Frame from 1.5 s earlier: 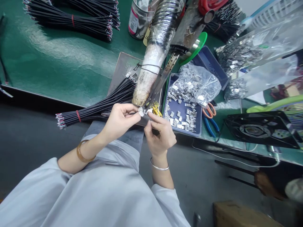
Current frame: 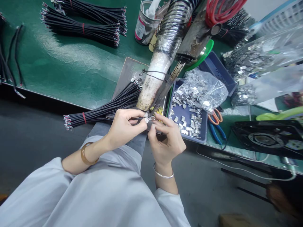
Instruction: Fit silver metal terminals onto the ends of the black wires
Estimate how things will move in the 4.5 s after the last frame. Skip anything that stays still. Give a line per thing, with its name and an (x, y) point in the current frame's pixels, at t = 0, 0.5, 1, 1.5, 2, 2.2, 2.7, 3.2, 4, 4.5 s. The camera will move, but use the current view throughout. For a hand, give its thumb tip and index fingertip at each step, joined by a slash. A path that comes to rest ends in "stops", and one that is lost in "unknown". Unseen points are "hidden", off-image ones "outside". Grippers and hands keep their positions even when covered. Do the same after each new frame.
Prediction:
silver metal terminal: (152, 118) (153, 127) (149, 128) (151, 123) (152, 118) (152, 117) (152, 118) (153, 117) (153, 120) (151, 127)
black wire: (136, 119) (140, 128) (135, 128) (134, 123) (136, 119) (136, 118) (135, 121) (136, 119) (135, 122) (135, 130)
left hand: (146, 122)/(150, 124) (146, 129)/(151, 132) (145, 131)/(141, 133) (147, 125)/(143, 132) (146, 118)/(145, 125) (147, 117)/(145, 124) (146, 119)/(146, 125) (147, 119)/(147, 123) (146, 121)/(144, 126) (144, 130)/(146, 135)
right hand: (152, 124)/(151, 127) (157, 123)/(159, 126) (150, 129)/(148, 129) (180, 136)/(184, 132) (152, 122)/(151, 125) (151, 120)/(151, 124) (151, 124)/(150, 128) (152, 123)/(152, 128) (152, 126)/(151, 131) (206, 135)/(207, 129)

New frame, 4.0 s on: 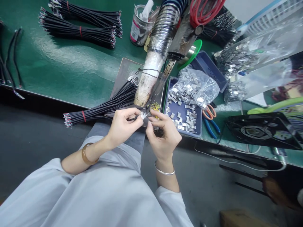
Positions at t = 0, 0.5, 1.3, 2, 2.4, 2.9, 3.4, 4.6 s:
silver metal terminal: (150, 116) (148, 123) (148, 122) (143, 134) (144, 130) (144, 130) (141, 137) (139, 137)
black wire: (133, 119) (133, 126) hidden hidden hidden hidden hidden hidden
left hand: (143, 117)/(141, 122) (142, 125)/(144, 130) (137, 117)/(137, 121) (145, 123)/(142, 125) (145, 123)/(144, 124) (145, 124)/(146, 126) (146, 123)/(140, 129) (145, 126)/(140, 127)
right hand: (148, 121)/(148, 126) (199, 127)/(200, 121) (177, 111)/(178, 115) (147, 121)/(146, 122) (147, 121)/(145, 122) (147, 123)/(146, 123) (147, 122)/(145, 122) (147, 130)/(145, 128)

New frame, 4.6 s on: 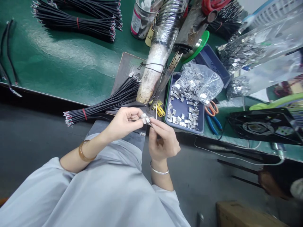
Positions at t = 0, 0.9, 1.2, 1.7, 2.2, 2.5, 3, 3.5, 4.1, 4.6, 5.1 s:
silver metal terminal: (142, 134) (146, 128) (145, 129) (145, 127) (143, 124) (142, 126) (141, 129) (145, 125) stops
silver metal terminal: (148, 120) (153, 108) (153, 109) (151, 110) (151, 111) (152, 111) (151, 114) (152, 111) (152, 111) (152, 109) (150, 112)
black wire: (134, 119) (136, 110) (135, 111) (136, 112) (136, 113) (136, 113) (135, 115) (136, 113) (134, 114) stops
left hand: (148, 123)/(143, 125) (148, 112)/(147, 116) (146, 112)/(147, 117) (147, 113)/(149, 116) (147, 114)/(149, 117) (147, 114)/(149, 117) (146, 117)/(145, 121) (148, 115)/(149, 117) (147, 114)/(146, 114) (146, 114)/(147, 114) (144, 116)/(145, 118)
right hand: (150, 128)/(148, 126) (152, 115)/(150, 120) (150, 119)/(148, 124) (150, 115)/(150, 117) (150, 114)/(150, 118) (149, 116)/(150, 121) (176, 124)/(187, 119) (150, 115)/(150, 118) (150, 115)/(150, 119) (150, 115)/(151, 120) (151, 118)/(152, 120)

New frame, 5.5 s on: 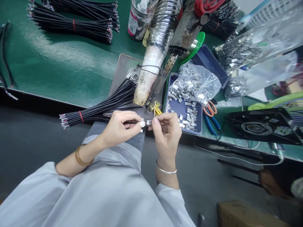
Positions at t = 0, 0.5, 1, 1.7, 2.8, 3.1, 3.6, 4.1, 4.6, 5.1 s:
silver metal terminal: (149, 122) (147, 123) (149, 115) (149, 111) (148, 126) hidden hidden hidden hidden hidden
black wire: (132, 123) (132, 124) (132, 118) (133, 117) (134, 129) (128, 122) hidden hidden hidden hidden
left hand: (142, 122)/(144, 128) (142, 124)/(144, 130) (142, 117)/(144, 122) (142, 113)/(145, 117) (140, 127)/(142, 132) (136, 116)/(137, 120) (138, 115)/(140, 118) (143, 118)/(144, 123) (143, 120)/(143, 125) (142, 121)/(140, 125)
right hand: (153, 119)/(156, 122) (151, 121)/(148, 125) (152, 121)/(152, 122) (147, 117)/(148, 121) unknown

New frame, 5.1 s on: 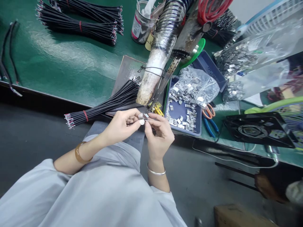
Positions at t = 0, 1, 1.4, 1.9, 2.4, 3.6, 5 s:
silver metal terminal: (146, 116) (149, 115) (152, 111) (151, 113) (151, 112) (151, 117) (149, 117)
black wire: (133, 120) (134, 115) (135, 112) (135, 114) (136, 113) (136, 117) (133, 117)
left hand: (144, 121)/(142, 125) (148, 117)/(146, 121) (148, 113)/(144, 118) (146, 115)/(145, 119) (146, 114)/(147, 118) (146, 118)/(146, 120) (145, 119)/(143, 123)
right hand: (147, 121)/(145, 121) (148, 123)/(147, 125) (149, 118)/(146, 120) (149, 120)/(148, 123) (148, 115)/(148, 117) (157, 120)/(158, 121) (172, 125)/(176, 121)

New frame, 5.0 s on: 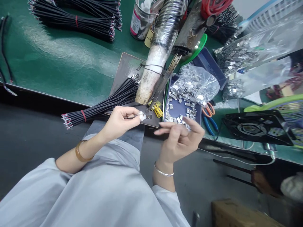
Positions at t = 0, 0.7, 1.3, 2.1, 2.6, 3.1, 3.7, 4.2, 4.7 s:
silver metal terminal: (149, 117) (150, 112) (150, 111) (150, 111) (150, 113) (147, 125) hidden hidden hidden
silver metal terminal: hidden hidden hidden hidden hidden hidden hidden (156, 116) (146, 115)
black wire: (132, 116) (133, 115) (132, 114) (133, 114) (133, 116) (132, 127) (137, 122) hidden hidden
left hand: (144, 118)/(143, 123) (146, 114)/(144, 119) (145, 112)/(142, 119) (146, 112)/(145, 119) (146, 115)/(147, 119) (143, 129)/(142, 132) (142, 120)/(140, 126) (146, 119)/(143, 122) (144, 120)/(144, 123)
right hand: (172, 124)/(176, 120) (149, 117)/(148, 119) (149, 115)/(149, 118) (150, 115)/(149, 119) (150, 118)/(150, 122) (190, 126)/(195, 120) (172, 107)/(174, 110) (157, 119)/(158, 123) (147, 120)/(146, 120)

